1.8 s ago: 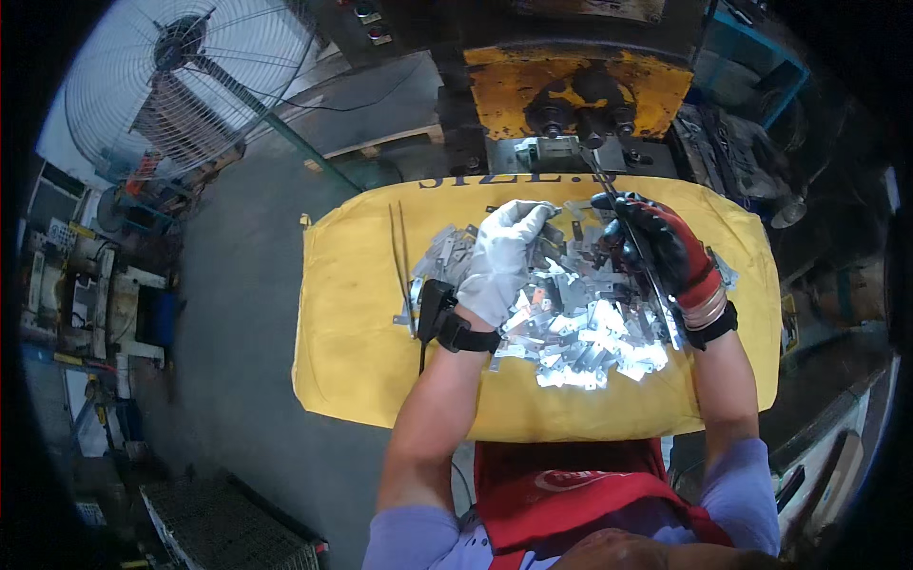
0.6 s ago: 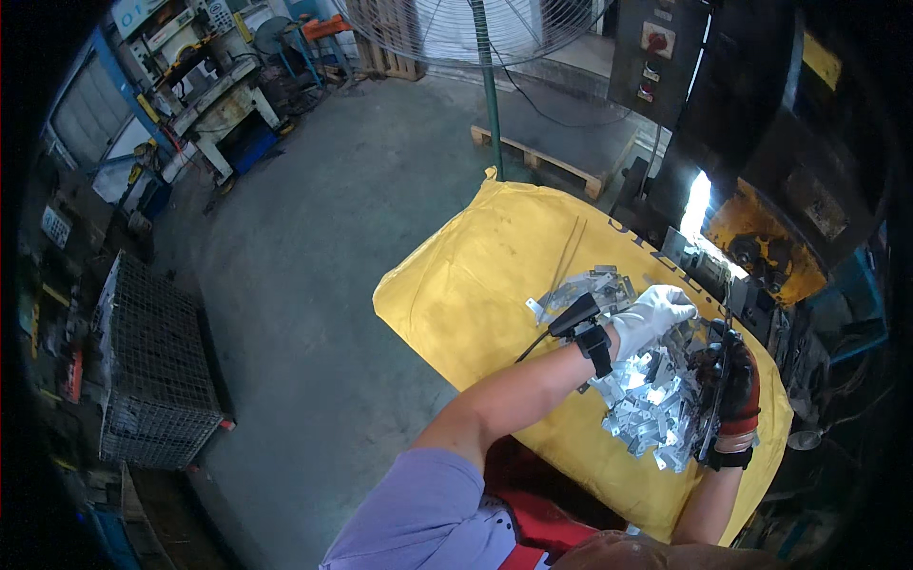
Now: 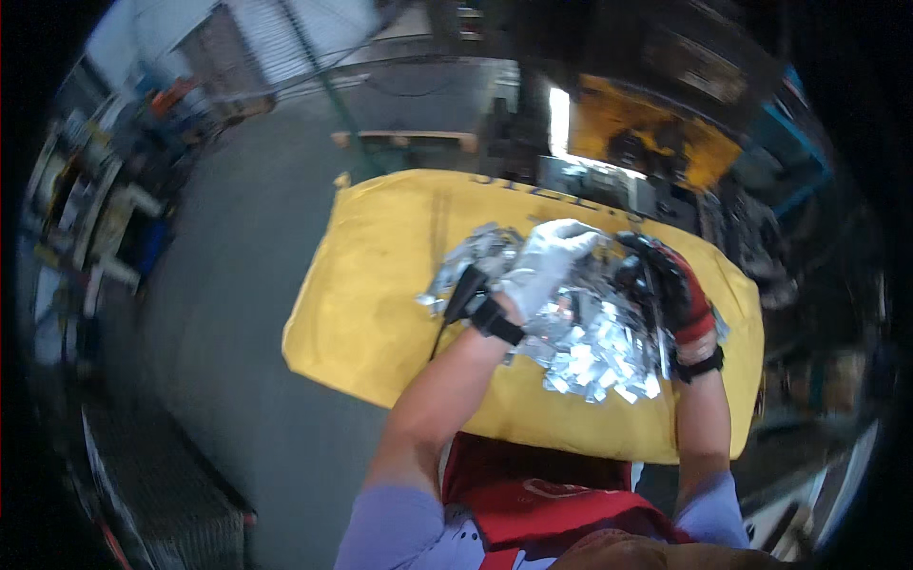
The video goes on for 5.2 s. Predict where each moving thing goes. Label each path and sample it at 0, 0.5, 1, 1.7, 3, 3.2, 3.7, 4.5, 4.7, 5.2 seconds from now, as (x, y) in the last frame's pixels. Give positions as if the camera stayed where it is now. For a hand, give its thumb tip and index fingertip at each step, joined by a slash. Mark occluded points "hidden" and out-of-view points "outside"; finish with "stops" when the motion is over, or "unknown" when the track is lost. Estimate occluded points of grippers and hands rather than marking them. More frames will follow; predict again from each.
long metal tweezers: (656, 296) (656, 277) (646, 260) (632, 311) (638, 271) (635, 273) (629, 272) (644, 283) stops
small flat metal plate: hidden (602, 237) (600, 234) (577, 218) (603, 178) (601, 178) (603, 177) hidden hidden hidden
left hand: (590, 253)/(594, 241) (584, 239)/(592, 239) (579, 236)/(590, 233) (561, 216)/(568, 222) (571, 222)/(578, 231) (572, 223)/(580, 232) (576, 225)/(581, 234) (576, 231)/(581, 234) (579, 232)/(583, 233) (585, 238)/(587, 238)
right hand: (649, 263)/(628, 243) (651, 240)/(629, 235) (638, 211)/(618, 210) (628, 289)/(614, 271) (630, 231)/(609, 226) (628, 229)/(610, 224) (631, 234)/(608, 225) (656, 248)/(628, 239) (652, 253)/(627, 240) (647, 257)/(625, 244)

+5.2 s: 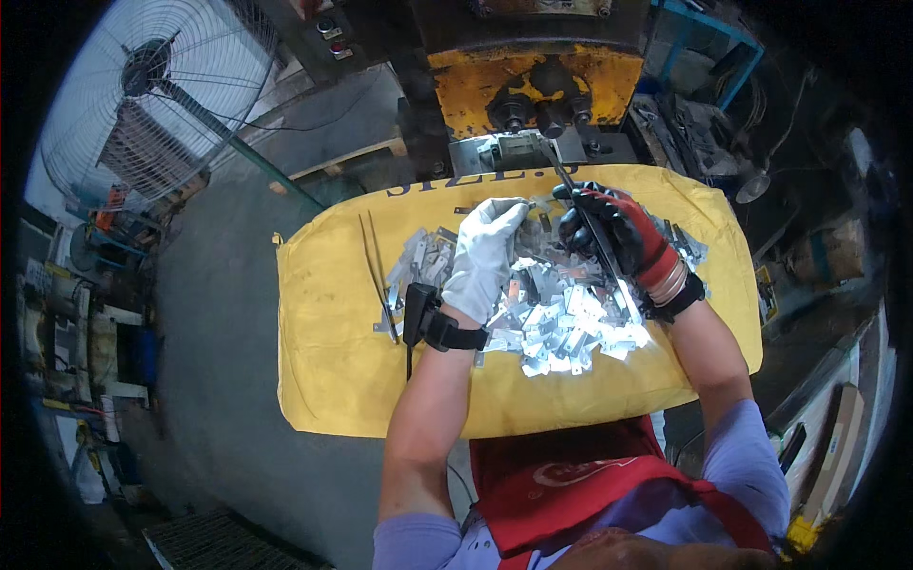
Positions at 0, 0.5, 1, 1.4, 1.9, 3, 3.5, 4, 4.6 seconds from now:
long metal tweezers: (596, 235) (584, 239) (634, 263) (683, 289) (706, 285) (745, 333) (721, 307) (694, 270) (607, 220)
handful of small metal plates: hidden hidden hidden hidden hidden (519, 285) (494, 278) (504, 213) (507, 208)
left hand: (520, 206)/(524, 204) (523, 232)/(527, 209) (523, 182)/(518, 159) (506, 187)/(520, 164) (482, 267)/(465, 232) (533, 314)/(532, 284) (490, 283)/(492, 267) (513, 217)/(500, 209) (510, 199)/(510, 197)
right hand: (591, 203)/(564, 197) (585, 200)/(556, 189) (628, 208)/(612, 199) (694, 258)/(666, 255) (711, 261)/(694, 268) (758, 311)/(738, 292) (730, 278)/(706, 267) (694, 242)/(671, 237) (571, 171)/(558, 177)

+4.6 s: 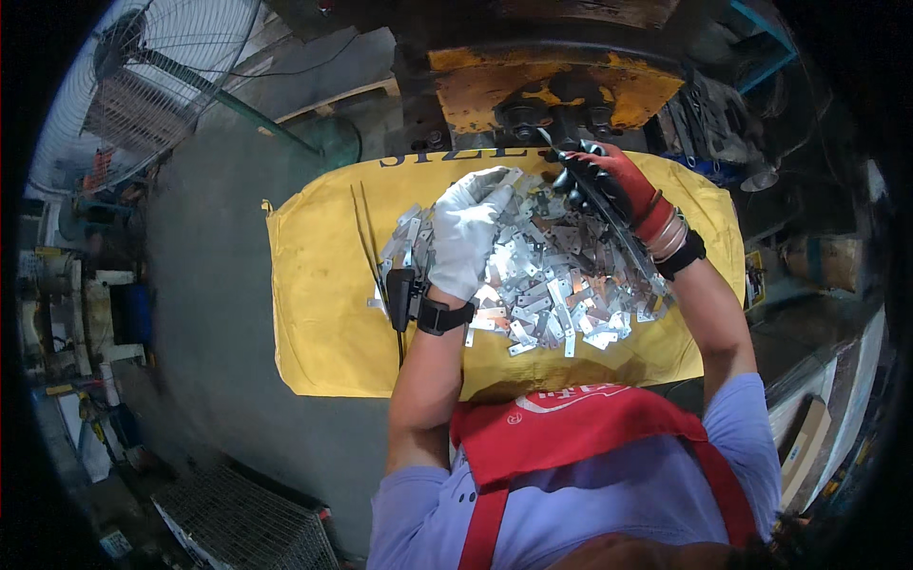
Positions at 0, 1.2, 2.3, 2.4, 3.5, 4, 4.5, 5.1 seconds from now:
long metal tweezers: (606, 214) (583, 216) (604, 218) (603, 217) (579, 255) (590, 241) (575, 246) (596, 243)
handful of small metal plates: (505, 192) (492, 204) (507, 211) (506, 210) (489, 211) (490, 203) (490, 216) (491, 204)
small flat metal plate: hidden hidden hidden hidden (499, 180) (510, 153) hidden hidden
small flat metal plate: hidden hidden hidden hidden hidden hidden (497, 182) (520, 152)
left hand: (508, 184)/(508, 180) (487, 180)/(497, 186) (502, 193)/(508, 191) (502, 194)/(508, 191) (483, 177)/(490, 184) (467, 166)/(499, 182) (489, 183)/(504, 189) (487, 178)/(495, 179)
right hand: (576, 158)/(561, 161) (570, 177)/(551, 173) (594, 181)/(564, 180) (591, 178)/(561, 179) (563, 235)/(546, 222) (577, 221)/(563, 200) (575, 246)/(556, 215) (581, 213)/(564, 206)

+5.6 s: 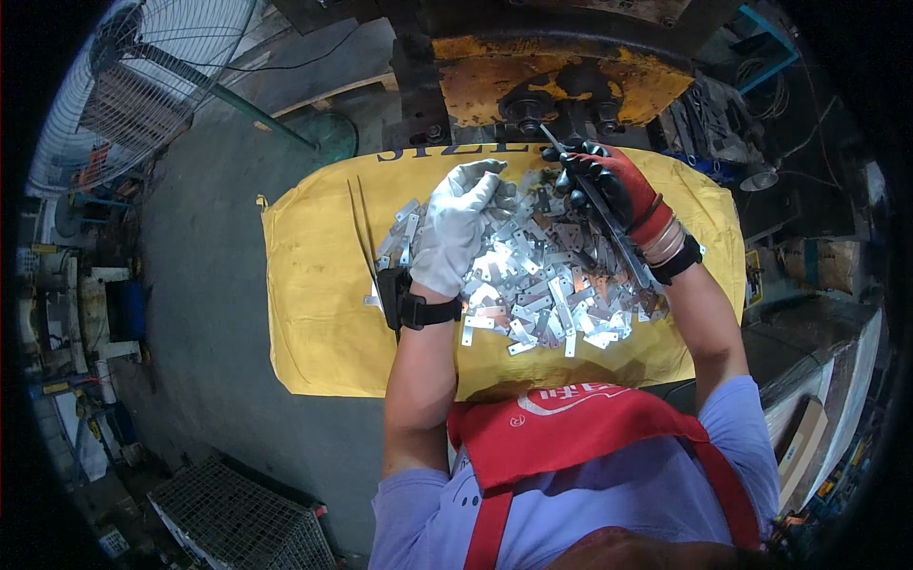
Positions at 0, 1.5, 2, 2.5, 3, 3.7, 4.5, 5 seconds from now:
long metal tweezers: (602, 207) (595, 217) (581, 260) (582, 262) (599, 216) (611, 238) (609, 259) (610, 288)
handful of small metal plates: (498, 195) (495, 201) (489, 208) (494, 208) (494, 198) (489, 198) (488, 175) (490, 175)
small flat metal plate: hidden hidden (497, 172) (505, 175) (533, 126) hidden hidden hidden
left hand: (490, 181)/(498, 170) (480, 168)/(490, 162) (482, 173)/(489, 178) (488, 172)/(492, 175) (477, 164)/(498, 169) (471, 165)/(492, 168) (482, 155)/(493, 156) (484, 155)/(494, 155)
right hand: (582, 155)/(559, 155) (581, 168)/(552, 168) (571, 233)/(554, 221) (569, 237)/(552, 227) (579, 181)/(558, 174) (610, 203)/(577, 199) (614, 224)/(584, 216) (615, 263)/(590, 250)

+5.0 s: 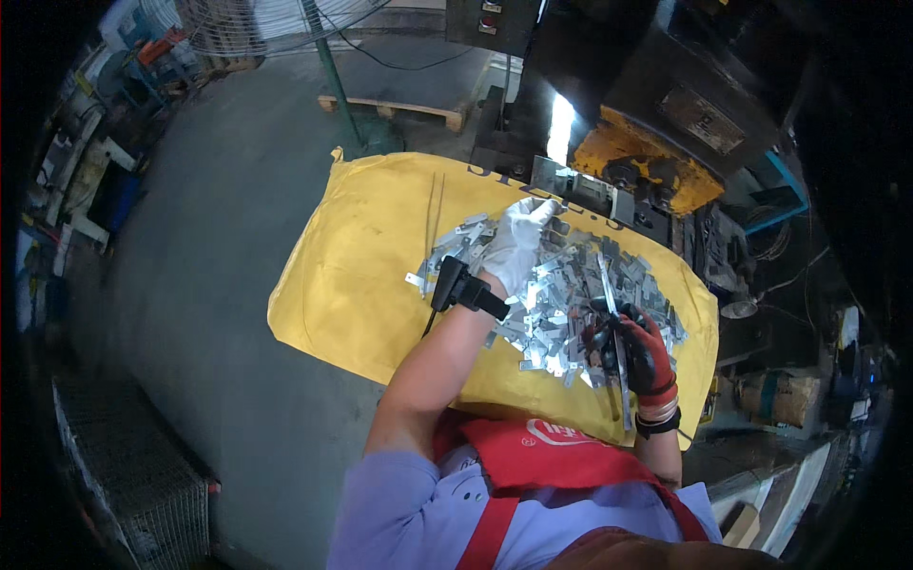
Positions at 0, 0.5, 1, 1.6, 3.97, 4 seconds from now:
long metal tweezers: (618, 339) (619, 381) (634, 393) (627, 276) hidden hidden
right hand: (629, 318)/(609, 306) (627, 355)/(613, 339) (647, 355)/(630, 342) (623, 234)/(607, 232) (785, 404)/(788, 378) (781, 403)/(785, 377)

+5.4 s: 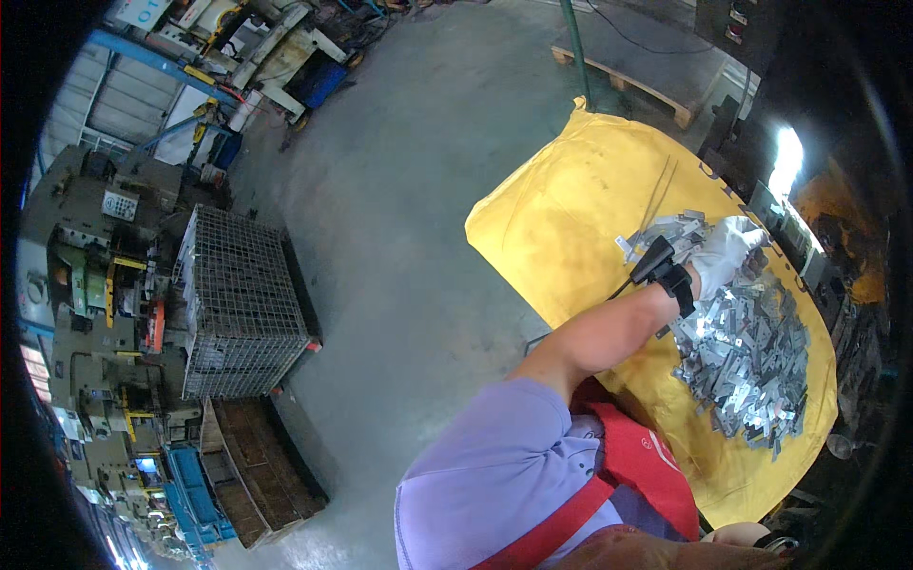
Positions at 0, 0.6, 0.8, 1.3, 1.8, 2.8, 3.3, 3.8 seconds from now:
left hand: (764, 233)/(767, 241) (765, 235)/(768, 241) (767, 234)/(770, 239) (765, 234)/(769, 241) (766, 245)/(769, 248) (760, 365)/(744, 375) (712, 349)/(724, 337) (734, 296)/(742, 285)
right hand: (812, 496)/(825, 472) (811, 490)/(824, 465) (814, 487)/(826, 462) (809, 480)/(821, 454) (802, 490)/(815, 465) (828, 425)/(836, 394) (822, 396)/(813, 363) (817, 407)/(806, 384)

